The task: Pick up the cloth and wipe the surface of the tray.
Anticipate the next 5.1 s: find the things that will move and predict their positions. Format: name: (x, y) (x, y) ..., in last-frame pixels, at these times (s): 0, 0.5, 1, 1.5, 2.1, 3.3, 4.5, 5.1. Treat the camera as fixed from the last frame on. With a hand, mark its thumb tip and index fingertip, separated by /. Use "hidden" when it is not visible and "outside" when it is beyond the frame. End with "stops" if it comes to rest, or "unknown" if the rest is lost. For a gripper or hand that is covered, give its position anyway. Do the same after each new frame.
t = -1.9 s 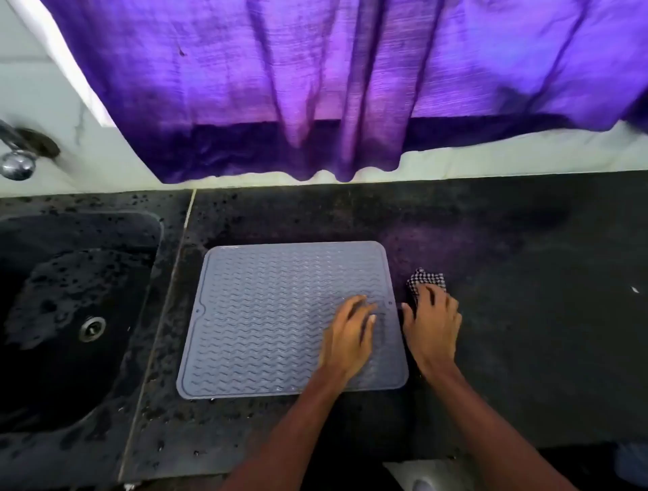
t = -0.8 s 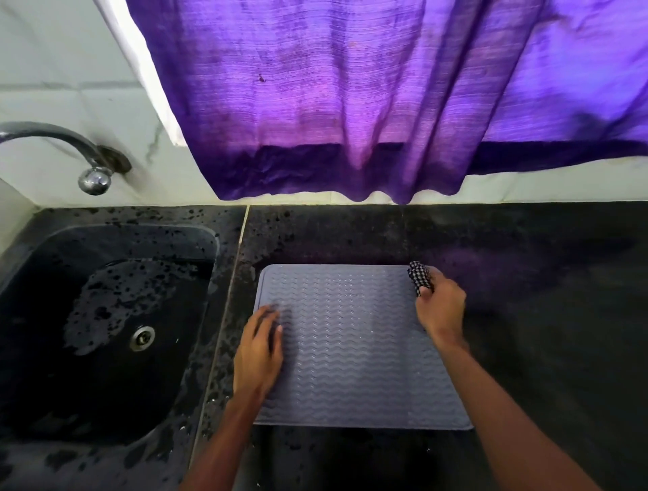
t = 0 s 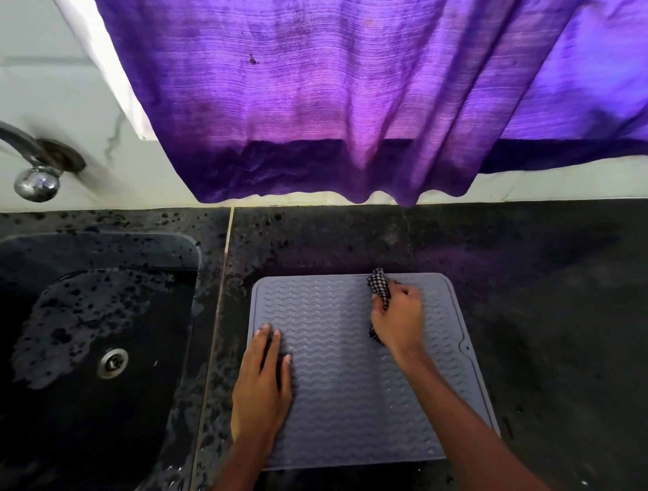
black-and-white checkered cloth: (379, 294) (281, 300) (425, 273) (391, 282) (251, 282) (325, 286) (440, 294) (396, 291)
right hand: (378, 296)/(387, 286) (277, 298)/(275, 300) (419, 288)/(425, 271) (403, 298)/(388, 275) (271, 291)/(249, 269) (321, 292)/(328, 277) (436, 289)/(449, 282) (391, 290)/(400, 276)

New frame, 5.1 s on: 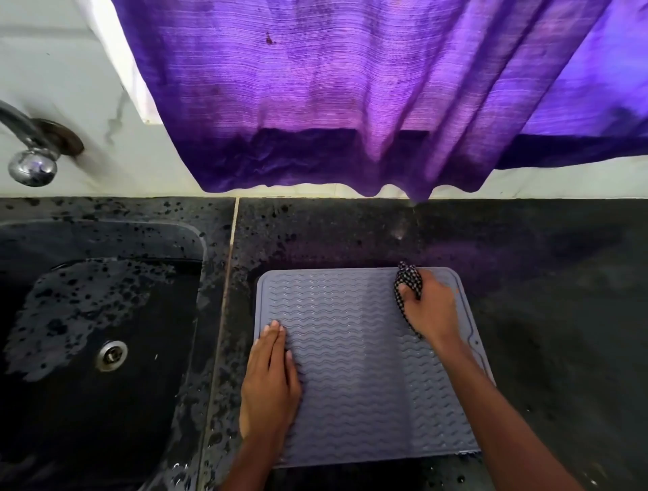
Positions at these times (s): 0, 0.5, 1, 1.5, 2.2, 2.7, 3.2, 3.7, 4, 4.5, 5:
black-and-white checkered cloth: (408, 288) (300, 284) (309, 294) (464, 295) (398, 292) (325, 289) (262, 296) (446, 303) (465, 301) (423, 299) (361, 299)
left hand: (288, 352)/(281, 330) (286, 354)/(280, 330) (286, 355)/(278, 335) (287, 354)/(278, 333) (288, 354)/(280, 331) (288, 353)/(282, 332) (288, 354)/(280, 344) (288, 354)/(279, 334) stops
right hand: (403, 286)/(412, 273) (298, 286)/(305, 274) (305, 277)/(301, 279) (455, 292)/(470, 282) (392, 295)/(400, 278) (317, 295)/(328, 274) (254, 302)/(263, 281) (440, 296)/(449, 285) (461, 300)/(471, 286) (418, 301)/(426, 284) (357, 302)/(365, 285)

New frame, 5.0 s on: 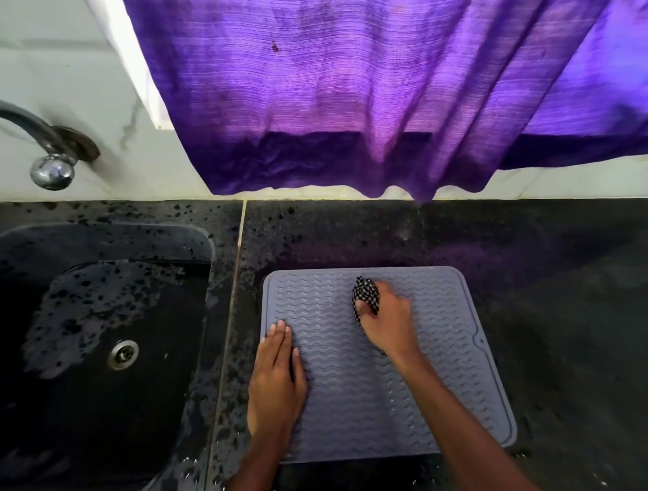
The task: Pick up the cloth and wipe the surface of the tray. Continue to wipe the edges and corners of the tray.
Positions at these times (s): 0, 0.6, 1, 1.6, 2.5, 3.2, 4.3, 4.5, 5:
black-and-white checkered cloth: (366, 298) (306, 298) (272, 298) (459, 306) (382, 309) (300, 306) (468, 314) (462, 314) (408, 313)
right hand: (362, 301)/(369, 284) (302, 303)/(309, 286) (264, 304)/(271, 283) (453, 302)/(465, 292) (375, 308)/(383, 294) (294, 309)/(304, 295) (461, 309)/(475, 299) (457, 310)/(469, 301) (401, 312)/(411, 298)

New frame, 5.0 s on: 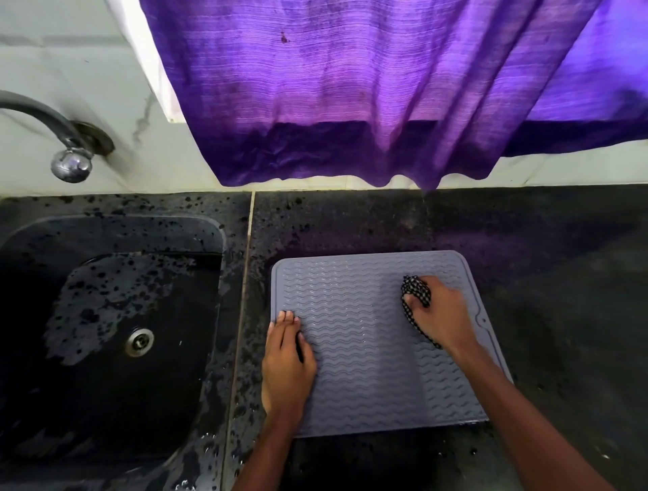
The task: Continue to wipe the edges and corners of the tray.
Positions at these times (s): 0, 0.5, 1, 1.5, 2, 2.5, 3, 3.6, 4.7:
black-and-white checkered cloth: (415, 298) (343, 298) (292, 300) (405, 314) (473, 304) (413, 302) (356, 308) (298, 317) (466, 311)
left hand: (299, 334)/(295, 322) (298, 334)/(298, 323) (298, 341)/(289, 324) (300, 343)/(296, 329) (300, 354)/(298, 333) (298, 359)/(295, 331) (296, 360)/(295, 332) (289, 359)/(290, 341) (291, 355)/(292, 341)
right hand: (408, 297)/(418, 283) (336, 297)/(344, 282) (285, 301)/(293, 284) (392, 299)/(398, 291) (466, 298)/(477, 286) (409, 304)/(417, 290) (350, 306)/(358, 290) (292, 316)/(300, 297) (459, 305)/(470, 291)

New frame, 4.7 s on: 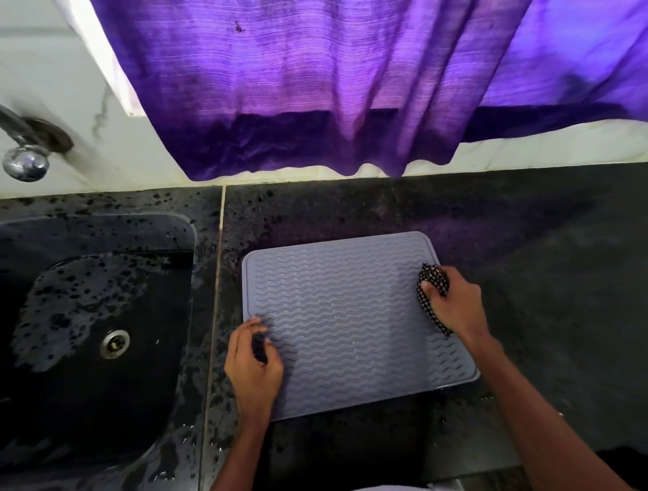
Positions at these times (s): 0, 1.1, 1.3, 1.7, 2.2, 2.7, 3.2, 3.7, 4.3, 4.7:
black-and-white checkered cloth: (432, 290) (290, 306) (271, 310) (337, 316) (441, 295) (399, 294) (348, 302) (294, 314) (285, 321) (430, 303)
left hand: (266, 342)/(266, 329) (257, 342)/(260, 325) (254, 337)/(252, 318) (270, 338)/(263, 315) (275, 340)/(268, 317) (272, 338)/(269, 319) (256, 339)/(262, 317) (255, 336)/(257, 312) (257, 333)/(256, 310) (264, 332)/(261, 313)
right hand: (425, 284)/(435, 271) (283, 303)/(291, 286) (264, 307)/(271, 290) (326, 304)/(333, 293) (435, 290)/(446, 277) (394, 293)/(401, 277) (341, 301)/(348, 285) (286, 314)/(294, 296) (275, 314)/(282, 296) (422, 293)/(436, 282)

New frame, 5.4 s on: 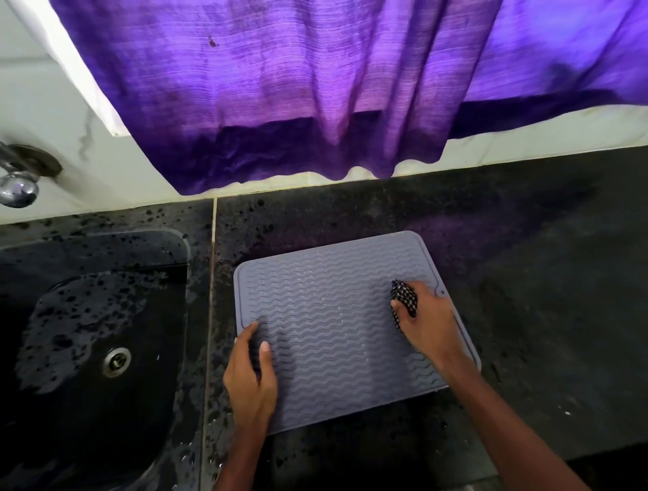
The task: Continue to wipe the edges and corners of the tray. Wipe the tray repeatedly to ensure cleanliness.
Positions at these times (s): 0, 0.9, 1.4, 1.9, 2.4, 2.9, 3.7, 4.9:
black-and-white checkered cloth: (403, 301) (295, 327) (265, 345) (428, 315) (428, 304) (376, 313) (290, 335) (453, 313)
left hand: (264, 343)/(258, 325) (242, 343)/(236, 320) (241, 344)/(237, 321) (255, 341)/(255, 326) (255, 342)/(255, 326) (246, 344)/(253, 328) (246, 362)/(249, 328) (256, 356)/(255, 328)
right hand: (395, 300)/(402, 284) (289, 330)/(297, 313) (251, 340)/(260, 322) (424, 303)/(433, 292) (426, 301)/(436, 291) (369, 311)/(378, 299) (280, 331)/(288, 315) (445, 305)/(455, 292)

